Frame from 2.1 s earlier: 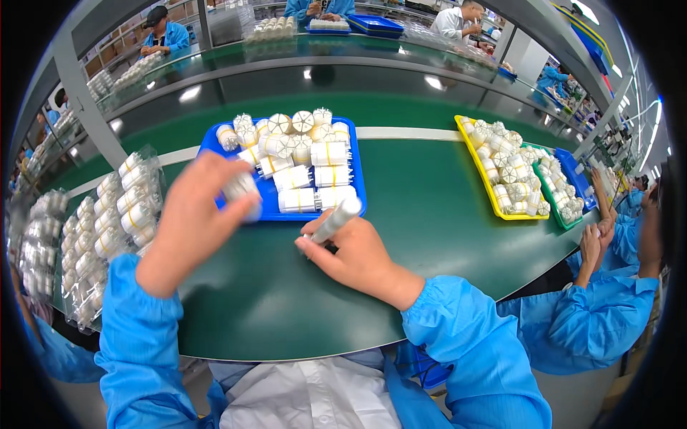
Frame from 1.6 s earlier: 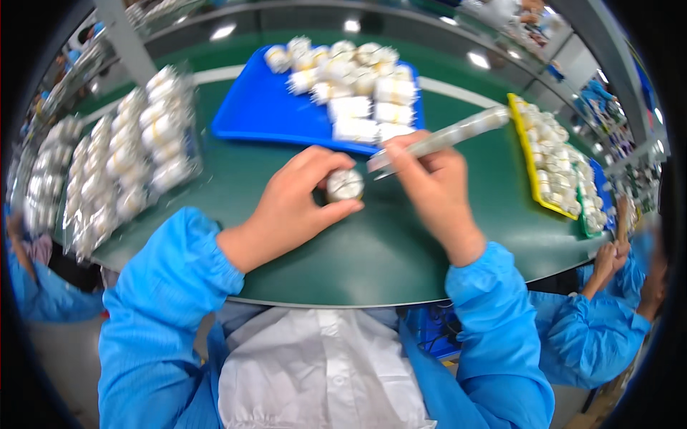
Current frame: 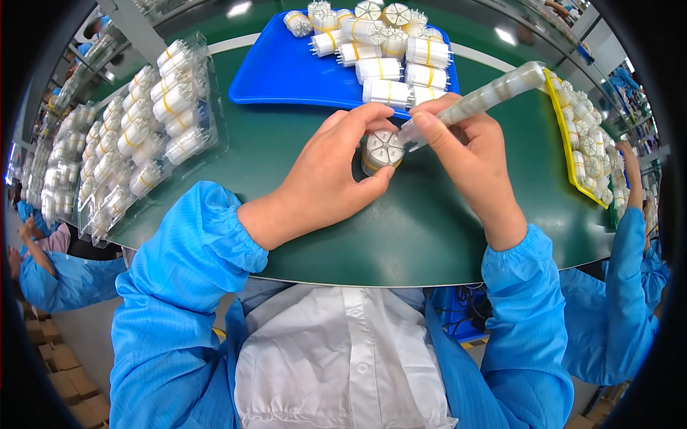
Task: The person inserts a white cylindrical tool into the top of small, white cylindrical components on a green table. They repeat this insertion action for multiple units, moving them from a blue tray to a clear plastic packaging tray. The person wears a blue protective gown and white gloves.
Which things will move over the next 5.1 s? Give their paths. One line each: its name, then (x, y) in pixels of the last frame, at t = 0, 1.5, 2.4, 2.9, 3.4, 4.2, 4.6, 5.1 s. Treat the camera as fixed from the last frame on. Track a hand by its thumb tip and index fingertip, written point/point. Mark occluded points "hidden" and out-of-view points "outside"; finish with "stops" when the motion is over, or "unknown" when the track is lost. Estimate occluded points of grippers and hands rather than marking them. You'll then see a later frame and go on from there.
white cylindrical insertion tool: (470, 105) (486, 99) (497, 93) (476, 107) (463, 116) (473, 104) (464, 107) (465, 106)
white cylindrical component with yellow band: (382, 152) (352, 134) (284, 122) stops
white cylindrical component with yellow band: (385, 93) (385, 93) (389, 80) (379, 155) (378, 153) stops
left hand: (387, 173)/(389, 110) (355, 153)/(360, 111) (383, 101)/(385, 57) (385, 180)/(383, 132) (387, 172)/(384, 129) (386, 172)/(389, 120) (377, 166)/(385, 115) (381, 169)/(381, 109)
right hand: (417, 120)/(416, 115) (432, 103)/(429, 102) (447, 91)/(444, 92) (417, 121)/(416, 119) (405, 133)/(406, 130) (417, 119)/(417, 114) (411, 122)/(412, 118) (413, 123)/(414, 118)

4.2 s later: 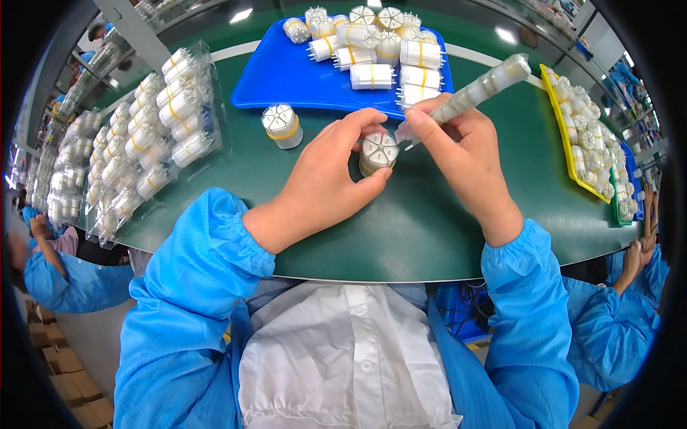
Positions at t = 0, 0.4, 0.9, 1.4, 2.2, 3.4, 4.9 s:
white cylindrical component with yellow band: (282, 125) (282, 125) (282, 125) (282, 125) (275, 168) hidden hidden
white cylindrical component with yellow band: (378, 153) (379, 152) (379, 151) (380, 152) (287, 119) hidden hidden
white cylindrical component with yellow band: (371, 76) (371, 76) (371, 76) (371, 76) (371, 76) (371, 76) (380, 146)
left hand: (383, 171)/(383, 121) (375, 166)/(380, 116) (378, 168)/(376, 111) (382, 172)/(387, 124) (292, 130)/(275, 101) (179, 152)/(162, 108) (378, 166)/(380, 118)
right hand: (409, 118)/(410, 113) (404, 122)/(406, 118) (406, 122)/(407, 118) (406, 121)/(404, 120) (424, 112)/(423, 112) (407, 126)/(408, 124) (416, 116)/(416, 112)

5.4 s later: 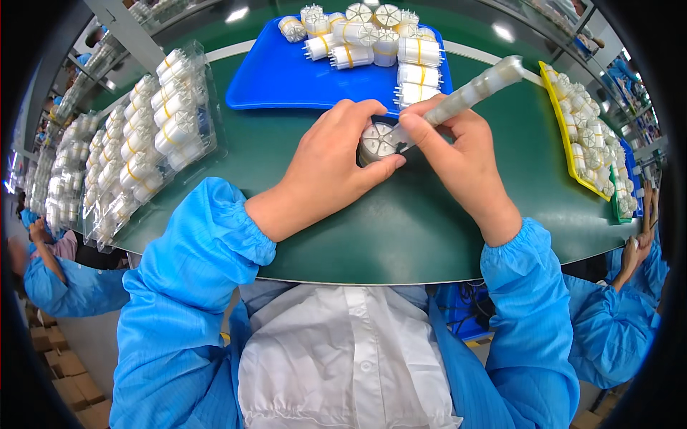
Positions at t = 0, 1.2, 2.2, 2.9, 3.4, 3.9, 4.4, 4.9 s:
white cylindrical insertion tool: (458, 102) (460, 100) (494, 94) (480, 90) (482, 137) (478, 137) stops
white cylindrical component with yellow band: (379, 144) (381, 148) (346, 138) (317, 136) stops
white cylindrical component with yellow band: (355, 33) (355, 33) (355, 33) (351, 20) (391, 180) (388, 175) (393, 179) (394, 180)
left hand: (379, 158)/(382, 111) (389, 168)/(384, 110) (359, 155)/(355, 115) (347, 36)/(350, 2) (393, 201)/(397, 154) (390, 194)/(395, 142) (390, 198)/(397, 141) (387, 200)/(390, 136)
right hand: (406, 117)/(407, 112) (408, 117)/(409, 112) (436, 94)/(433, 97) (428, 94)/(426, 95) (423, 152)/(425, 148) stops

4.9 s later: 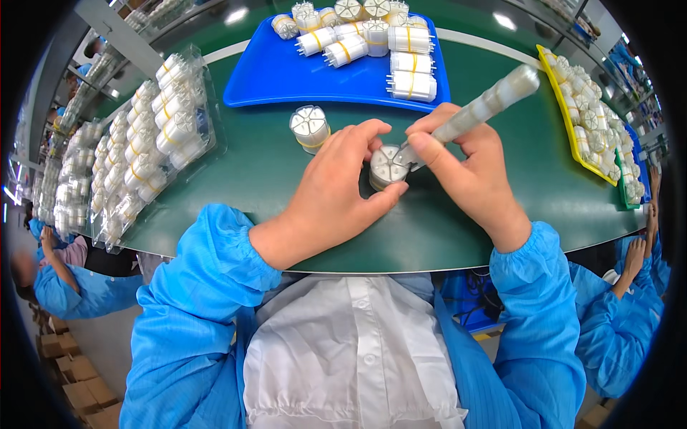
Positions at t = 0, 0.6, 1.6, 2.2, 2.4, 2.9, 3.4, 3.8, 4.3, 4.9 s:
white cylindrical insertion tool: (468, 117) (477, 109) (480, 110) (467, 119) (465, 115) (467, 116) (469, 111) (472, 101) (379, 208) (226, 304)
white cylindrical component with yellow band: (389, 167) (387, 168) (327, 118) hidden hidden hidden hidden hidden hidden hidden
clear plastic packaging tray: hidden hidden hidden hidden hidden hidden (174, 262) (167, 271) (171, 317) (222, 352)
clear plastic packaging tray: hidden hidden hidden (153, 276) (153, 276) (153, 276) (153, 276) (153, 279) (141, 344) (206, 367)
left hand: (384, 188)/(382, 123) (383, 192)/(384, 122) (330, 140)/(318, 98) (105, 198)/(98, 172) (109, 208)/(110, 171) (97, 223)/(95, 199) (151, 269)/(146, 264) (194, 277)/(189, 274) (173, 330)/(174, 329) (224, 353)/(238, 351)
right hand: (413, 141)/(415, 133) (418, 133)/(418, 128) (431, 118)/(431, 121) (428, 126)/(429, 127) (429, 123)/(432, 124) (429, 123)/(432, 125) (433, 117)/(433, 116) (441, 112)/(440, 113) (329, 223)/(332, 230) (223, 329)/(228, 324)

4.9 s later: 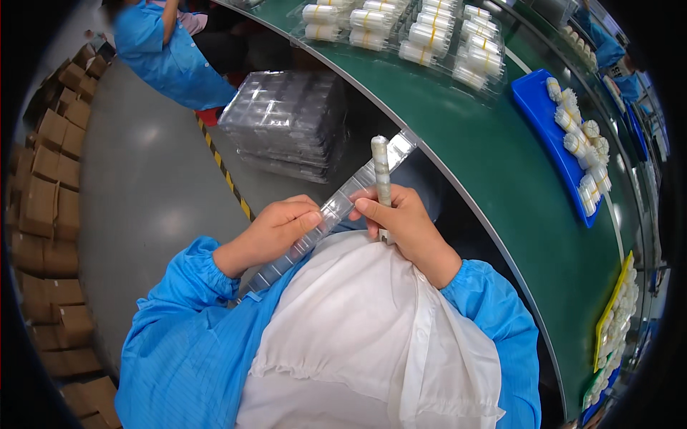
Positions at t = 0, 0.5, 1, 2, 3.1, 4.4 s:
white cylindrical insertion tool: (382, 184) (381, 190) (392, 206) (379, 184) (580, 235) (598, 215)
clear plastic packaging tray: (327, 214) (338, 204) (347, 205) (275, 159) (402, 28) (402, 28)
clear plastic packaging tray: (324, 211) (288, 153) (271, 104) hidden hidden hidden
left hand: (317, 217)/(322, 228) (246, 166)/(250, 179) (284, 121)/(283, 119) (273, 223)/(269, 195) (555, 131)/(554, 126) (541, 206)/(561, 184)
right hand: (356, 199)/(351, 199) (358, 215)/(356, 219) (366, 225)/(364, 232) (352, 204)/(347, 209) (568, 216)/(573, 223) (579, 186)/(578, 189)

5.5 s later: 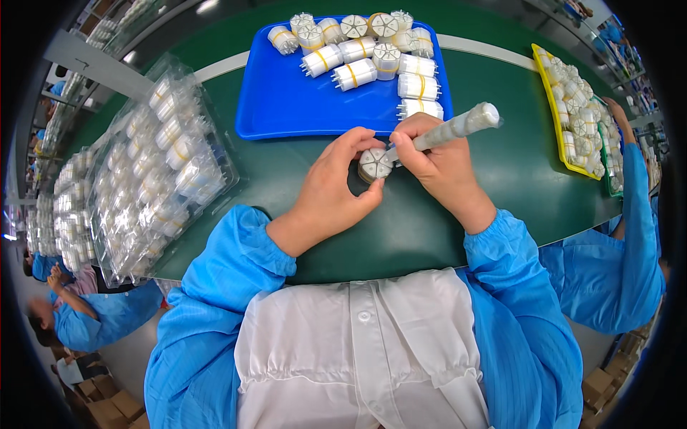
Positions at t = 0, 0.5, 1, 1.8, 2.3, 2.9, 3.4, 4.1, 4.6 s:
white cylindrical insertion tool: (444, 132) (453, 136) (459, 137) (444, 138) (424, 152) (408, 160) (393, 169) (447, 148) (448, 146)
white cylindrical component with yellow band: (375, 165) (373, 163) (374, 164) (375, 166) (347, 164) (243, 171) (165, 181) stops
white cylindrical component with yellow band: (355, 74) (355, 74) (355, 74) (355, 74) (355, 74) (355, 74) (355, 75) (376, 171) (377, 170)
left hand: (375, 182)/(369, 130) (380, 180)/(373, 134) (379, 180)/(371, 135) (383, 182)/(375, 133) (353, 180)/(348, 140) (180, 162)/(169, 133) (358, 89)/(349, 64) (388, 192)/(379, 153) (383, 187)/(379, 139)
right hand: (394, 139)/(398, 142) (397, 140)/(401, 142) (398, 138)/(401, 141) (391, 142)/(395, 145) (383, 164)/(390, 165) (376, 173)/(387, 172) (368, 178)/(382, 173) (395, 149)/(401, 151) (397, 146)/(402, 149)

